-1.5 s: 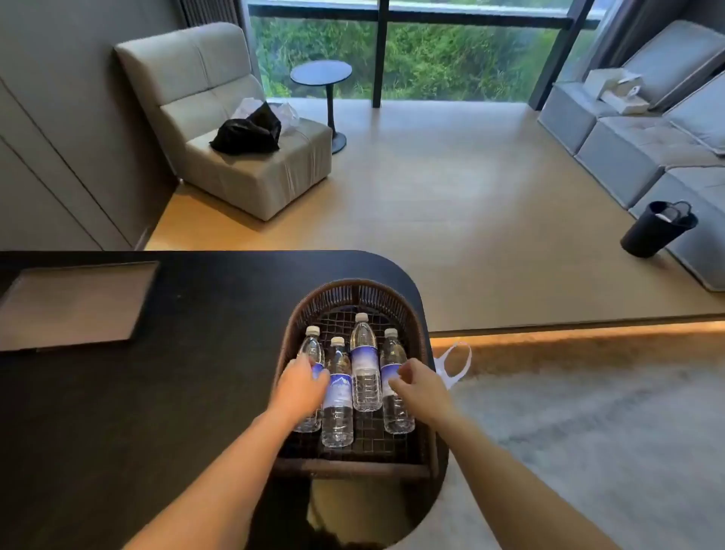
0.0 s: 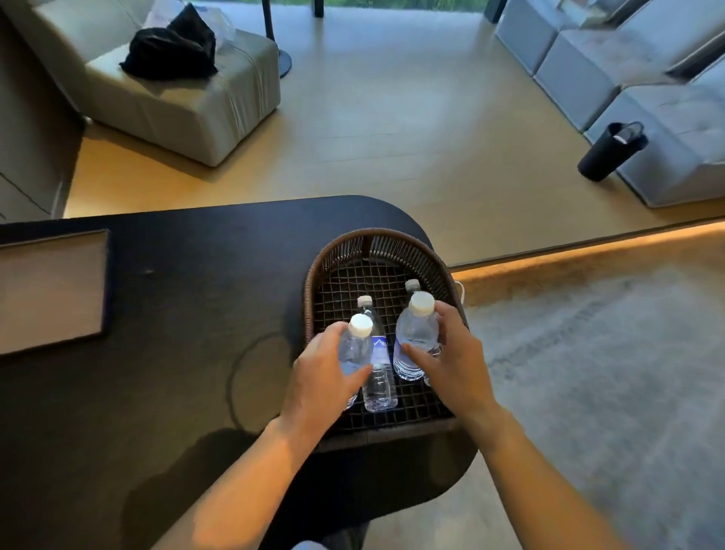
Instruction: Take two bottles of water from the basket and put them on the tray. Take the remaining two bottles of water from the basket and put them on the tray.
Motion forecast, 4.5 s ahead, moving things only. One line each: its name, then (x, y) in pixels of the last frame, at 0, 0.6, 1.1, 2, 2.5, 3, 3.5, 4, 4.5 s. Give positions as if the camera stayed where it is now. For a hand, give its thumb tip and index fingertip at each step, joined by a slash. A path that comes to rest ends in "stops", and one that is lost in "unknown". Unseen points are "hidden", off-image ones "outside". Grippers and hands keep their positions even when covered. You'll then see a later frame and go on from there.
clear water bottle with blue label: (353, 361) (162, 423) outside outside outside outside outside stops
clear water bottle with blue label: (416, 337) (264, 406) (16, 366) outside outside stops
left hand: (376, 369)/(353, 327) (177, 447)/(122, 387) outside outside outside outside outside (32, 411)/(36, 393) (291, 407)/(286, 388)
right hand: (401, 349)/(422, 305) (231, 439)/(261, 374) outside outside outside outside outside (124, 387)/(152, 368) (343, 409)/(354, 407)

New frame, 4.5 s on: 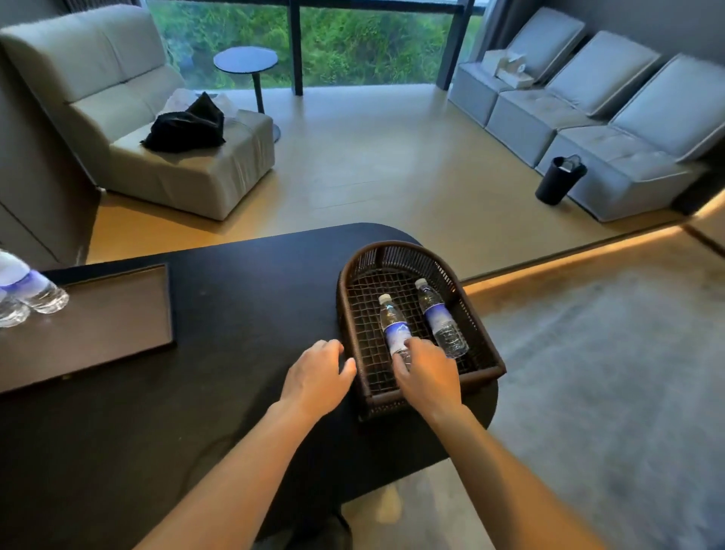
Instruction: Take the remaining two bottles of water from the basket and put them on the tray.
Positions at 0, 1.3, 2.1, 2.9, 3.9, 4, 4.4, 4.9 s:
clear water bottle with blue label: (398, 332) (397, 341) (404, 332) (303, 353) outside outside outside outside
clear water bottle with blue label: (441, 319) (424, 321) (434, 318) (371, 333) outside outside outside outside
left hand: (355, 356)/(346, 347) (404, 320)/(381, 320) (416, 324)/(401, 307) (323, 357)/(297, 318) outside outside outside outside
right hand: (393, 353)/(400, 354) (411, 308)/(425, 303) (423, 317)/(430, 296) (357, 343)/(378, 297) outside/(5, 321) outside outside outside/(0, 279)

